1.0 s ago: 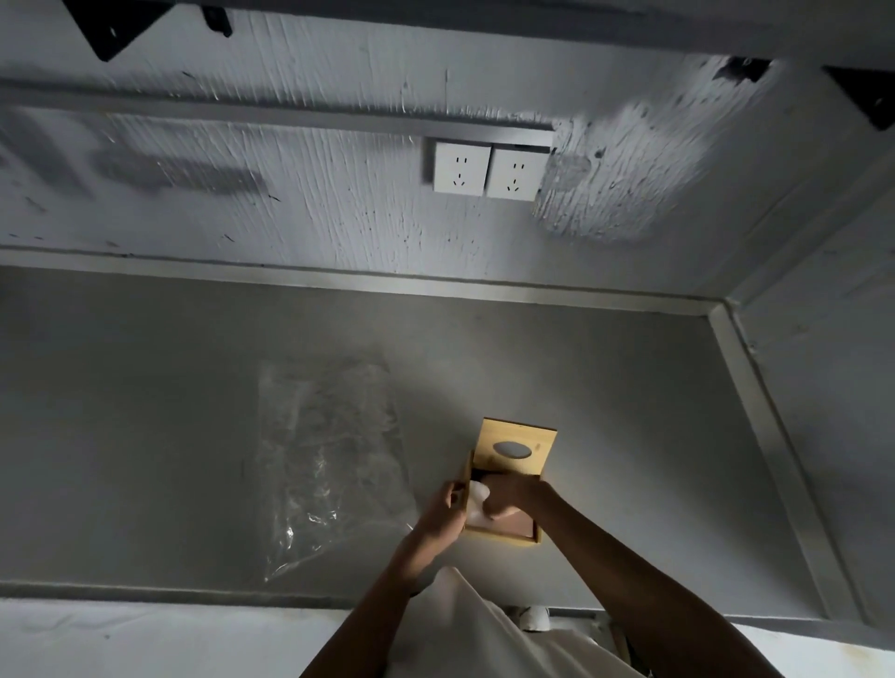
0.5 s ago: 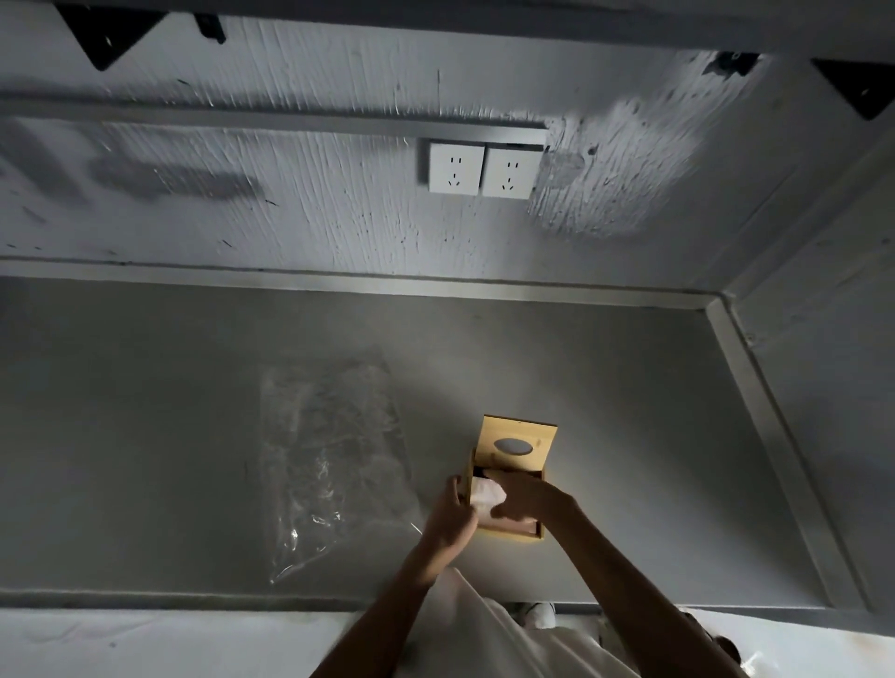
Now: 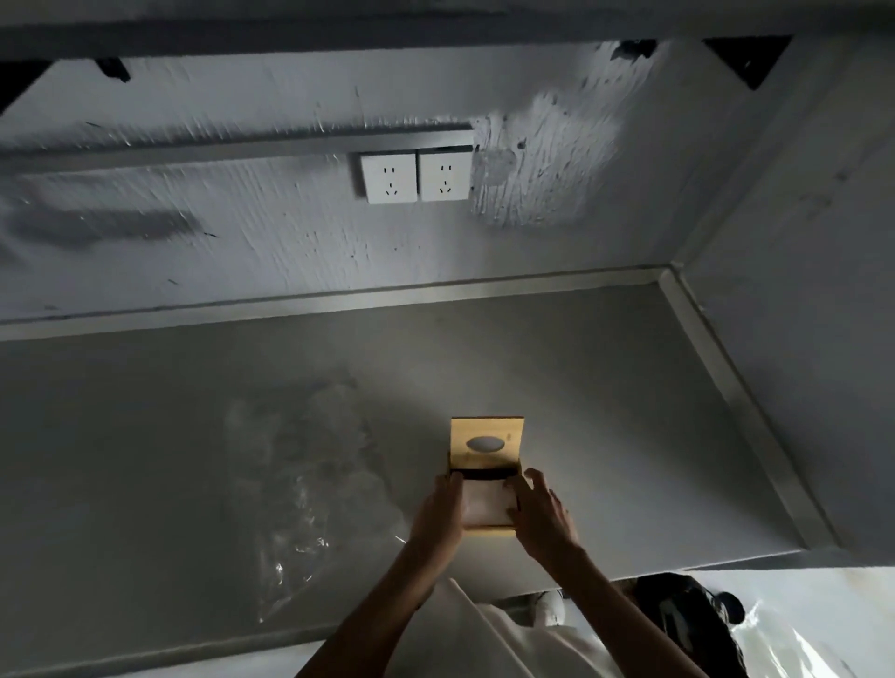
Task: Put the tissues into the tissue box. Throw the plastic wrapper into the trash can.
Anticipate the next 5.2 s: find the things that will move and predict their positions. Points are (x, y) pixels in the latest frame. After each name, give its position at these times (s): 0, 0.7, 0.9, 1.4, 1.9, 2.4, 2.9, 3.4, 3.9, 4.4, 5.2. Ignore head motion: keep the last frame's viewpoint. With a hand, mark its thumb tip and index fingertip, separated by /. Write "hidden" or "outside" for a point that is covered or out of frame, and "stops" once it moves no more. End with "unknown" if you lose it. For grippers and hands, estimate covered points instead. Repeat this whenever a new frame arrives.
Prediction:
wooden tissue box: (487, 484) (484, 487) (484, 488) (486, 488) (487, 494) (484, 495) (483, 437) (474, 406) stops
clear plastic wrapper: (308, 492) (308, 492) (308, 492) (308, 492) (308, 492) (308, 492) (308, 492) (308, 492) (308, 492) (285, 503) (414, 616)
left hand: (464, 500)/(463, 477) (455, 504)/(449, 474) (456, 507)/(449, 476) (415, 428)/(429, 435) (469, 488)/(467, 471) (457, 504)/(462, 490) (463, 429)/(465, 426) (458, 409)/(458, 402) (262, 489)/(265, 487) (259, 561)/(263, 583) (329, 597)/(324, 571)
right hand: (516, 510)/(510, 475) (520, 509)/(501, 486) (516, 507)/(501, 483) (583, 420)/(543, 417) (522, 505)/(523, 469) (518, 507)/(517, 491) (523, 445)/(513, 429) (504, 418)/(489, 401) (446, 457)/(429, 452) (382, 510)/(381, 513) (527, 657)/(521, 650)

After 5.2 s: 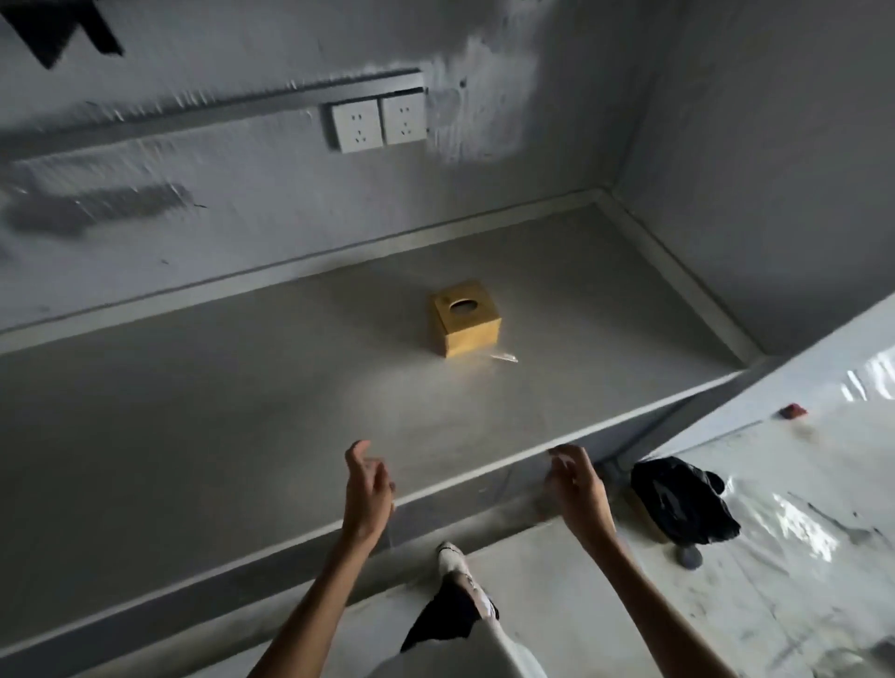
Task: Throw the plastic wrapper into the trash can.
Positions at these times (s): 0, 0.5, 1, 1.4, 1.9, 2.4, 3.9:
clear plastic wrapper: (461, 440) outside (868, 489) outside (769, 519) (756, 529) hidden
left hand: (385, 465)/(376, 446) (713, 585)/(681, 570) (777, 476)/(797, 482) (884, 546)/(871, 549) (751, 531)/(752, 521) (746, 531)/(757, 526) (669, 496)/(676, 473)
right hand: (554, 467)/(549, 461) (783, 545)/(761, 528) (850, 521)/(832, 521) outside (753, 541)/(749, 538) (759, 541)/(752, 526) (679, 506)/(683, 501)

